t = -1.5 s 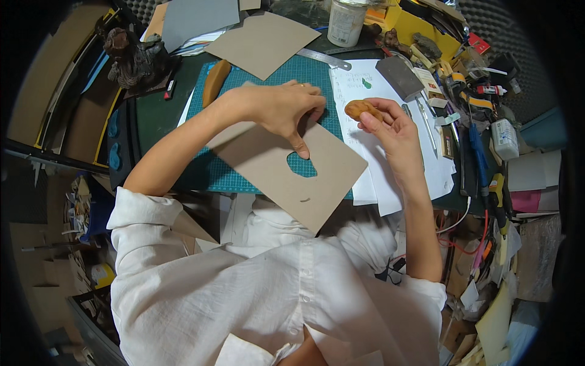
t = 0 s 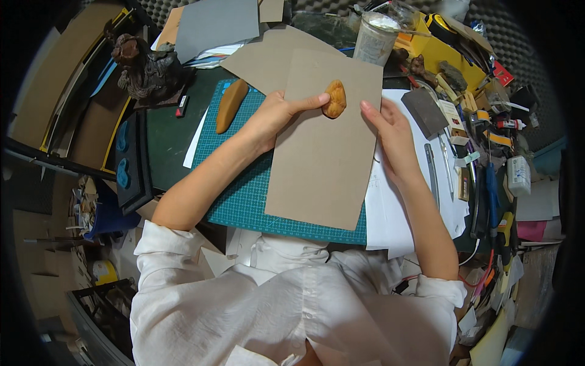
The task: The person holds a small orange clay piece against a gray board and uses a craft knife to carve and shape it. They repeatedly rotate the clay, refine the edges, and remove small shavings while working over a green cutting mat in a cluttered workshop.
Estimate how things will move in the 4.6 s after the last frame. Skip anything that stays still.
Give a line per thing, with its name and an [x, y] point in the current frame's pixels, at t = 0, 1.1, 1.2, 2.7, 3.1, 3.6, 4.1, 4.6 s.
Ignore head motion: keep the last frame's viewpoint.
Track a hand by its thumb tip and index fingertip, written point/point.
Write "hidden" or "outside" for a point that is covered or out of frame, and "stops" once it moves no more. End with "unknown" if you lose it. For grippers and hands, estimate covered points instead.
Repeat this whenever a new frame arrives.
left hand: [330, 98]/[319, 104] [335, 108]/[328, 102] [335, 108]/[326, 102] [335, 109]/[312, 100] [306, 72]/[317, 101] [318, 84]/[321, 98] [339, 111]/[332, 95] [334, 105]/[326, 96]
right hand: [364, 103]/[369, 97] [353, 114]/[357, 102] [353, 114]/[357, 102] [352, 110]/[356, 100] [352, 110]/[355, 99] [352, 111]/[355, 100] [355, 114]/[356, 105] [354, 109]/[354, 99]

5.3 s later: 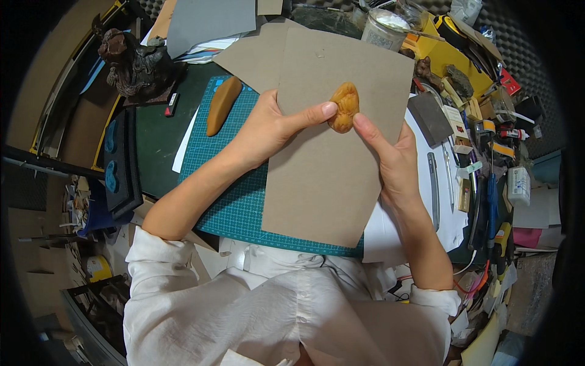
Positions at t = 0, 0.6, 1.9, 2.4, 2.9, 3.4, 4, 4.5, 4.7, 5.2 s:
small carved orange piece: [345, 106] [344, 105] [364, 112] [350, 106] [348, 107] [348, 104] [349, 105] [357, 105] [362, 106] [368, 107]
gray cardboard sheet with cutout: [331, 139] [330, 139] [342, 138] [334, 138] [335, 142] [334, 139] [335, 137] [336, 137] [340, 134] [343, 133]
left hand: [336, 109]/[330, 103] [338, 121]/[330, 101] [346, 134]/[341, 113] [343, 113]/[335, 97] [341, 105]/[331, 103] [344, 120]/[332, 102] [345, 125]/[335, 100] [352, 125]/[343, 97] [356, 130]/[347, 101] [352, 132]/[346, 109]
right hand: [360, 117]/[358, 106] [359, 116]/[359, 105] [374, 133]/[382, 103] [364, 115]/[368, 102] [363, 117]/[362, 105] [388, 111]/[370, 102] [366, 117]/[366, 106] [370, 122]/[373, 106] [375, 128]/[378, 107] [379, 129]/[386, 101]

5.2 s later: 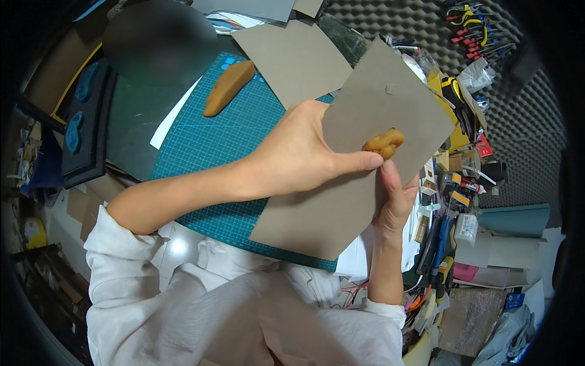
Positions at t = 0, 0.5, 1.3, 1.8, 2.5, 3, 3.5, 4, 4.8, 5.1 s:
small carved orange piece: [385, 145] [380, 151] [361, 243] [356, 252] [340, 231] [348, 234] [348, 232] [358, 246] [349, 245] [330, 242]
gray cardboard sheet with cutout: [355, 159] [352, 171] [348, 264] [344, 269] [327, 268] [329, 261] [330, 257] [338, 257] [332, 256] [323, 262]
left hand: [375, 165]/[368, 140] [381, 169]/[370, 139] [360, 260]/[347, 223] [358, 274]/[343, 235] [342, 252]/[323, 212] [347, 254]/[334, 221] [337, 217]/[330, 222] [356, 274]/[350, 242] [344, 266]/[338, 238] [327, 257]/[321, 222]
right hand: [386, 165]/[395, 141] [388, 170]/[393, 152] [368, 265]/[375, 245] [370, 268]/[370, 248] [380, 255]/[371, 228] [356, 252]/[358, 230] [356, 250]/[360, 226] [359, 261]/[365, 238] [351, 262]/[359, 243] [348, 261]/[351, 240]

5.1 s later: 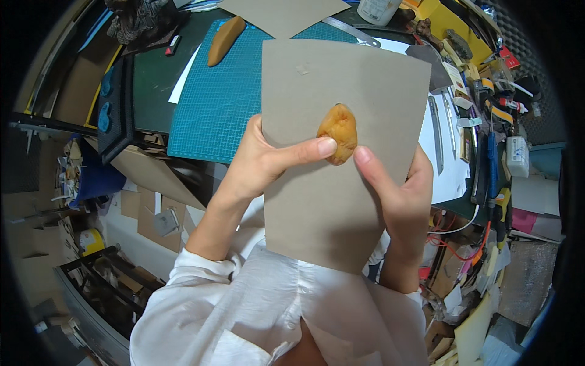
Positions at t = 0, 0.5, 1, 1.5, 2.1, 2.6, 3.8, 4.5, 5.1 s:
small carved orange piece: [339, 133] [340, 132] [348, 137] [373, 146] [374, 139] [373, 131] [348, 103] [344, 96] [348, 100]
gray cardboard sheet with cutout: [336, 159] [333, 161] [339, 165] [355, 163] [352, 155] [352, 153] [340, 140] [338, 140] [339, 135]
left hand: [335, 145]/[328, 119] [341, 143]/[329, 129] [350, 152]/[335, 135] [372, 171]/[357, 142] [370, 163]/[355, 135] [372, 153]/[353, 127] [349, 115]/[330, 104] [343, 102]/[328, 92] [348, 107]/[333, 98]
right hand: [365, 151]/[365, 130] [393, 138]/[376, 118] [361, 151]/[360, 137] [381, 164]/[381, 144] [381, 159]/[385, 139] [380, 151]/[382, 135] [360, 115]/[361, 106] [360, 108]/[357, 103] [359, 115]/[359, 107]

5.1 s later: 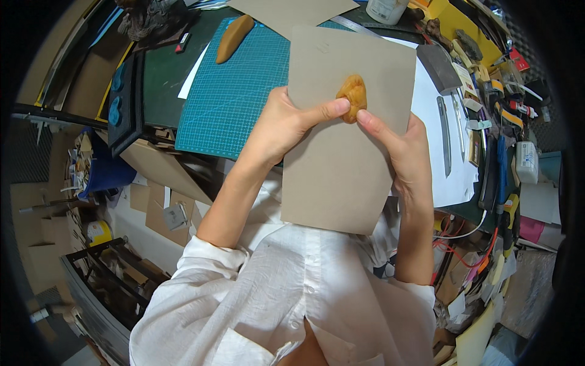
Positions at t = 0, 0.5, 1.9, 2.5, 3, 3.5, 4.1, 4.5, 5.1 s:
small carved orange piece: [353, 98] [353, 100] [359, 110] [354, 109] [358, 110] stops
silver pen-shaped craft tool: [459, 128] [459, 128] hidden [464, 133] [443, 148] [413, 131] [409, 131] [411, 130] [418, 122]
left hand: [352, 105]/[339, 96] [334, 81]/[335, 97] [355, 133]/[344, 115] [351, 125]/[344, 113] [351, 128]/[344, 112] [348, 124]/[343, 117] [350, 131]/[344, 116] [351, 122]/[343, 116] [353, 129]/[346, 114]
right hand: [363, 112]/[364, 105] [363, 113]/[364, 103] [427, 118]/[432, 101] [465, 142]/[471, 143] [403, 135]/[402, 112] [372, 120]/[359, 106] [368, 120]/[355, 108] [374, 119]/[356, 106] [379, 114]/[365, 101]

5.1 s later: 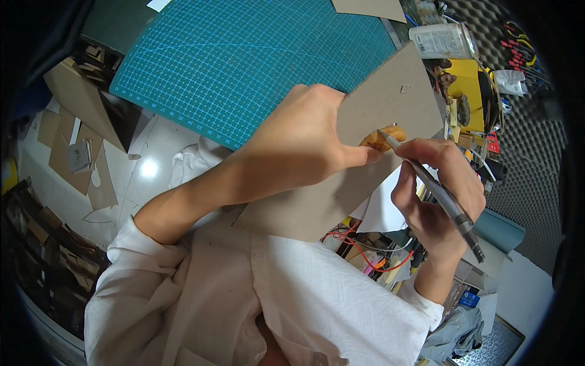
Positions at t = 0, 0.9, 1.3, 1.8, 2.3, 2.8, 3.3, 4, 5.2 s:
silver pen-shaped craft tool: [434, 189] [427, 194] [446, 205] [447, 181] [437, 185] [439, 183] [441, 179] [445, 177] [447, 174]
right hand: [411, 166]/[412, 152] [411, 173]/[407, 158] [421, 175]/[427, 153] [411, 156]/[423, 149] [416, 163]/[416, 150] [413, 162]/[417, 150] [405, 160]/[416, 148] [415, 150]/[419, 138] [409, 157]/[419, 140]

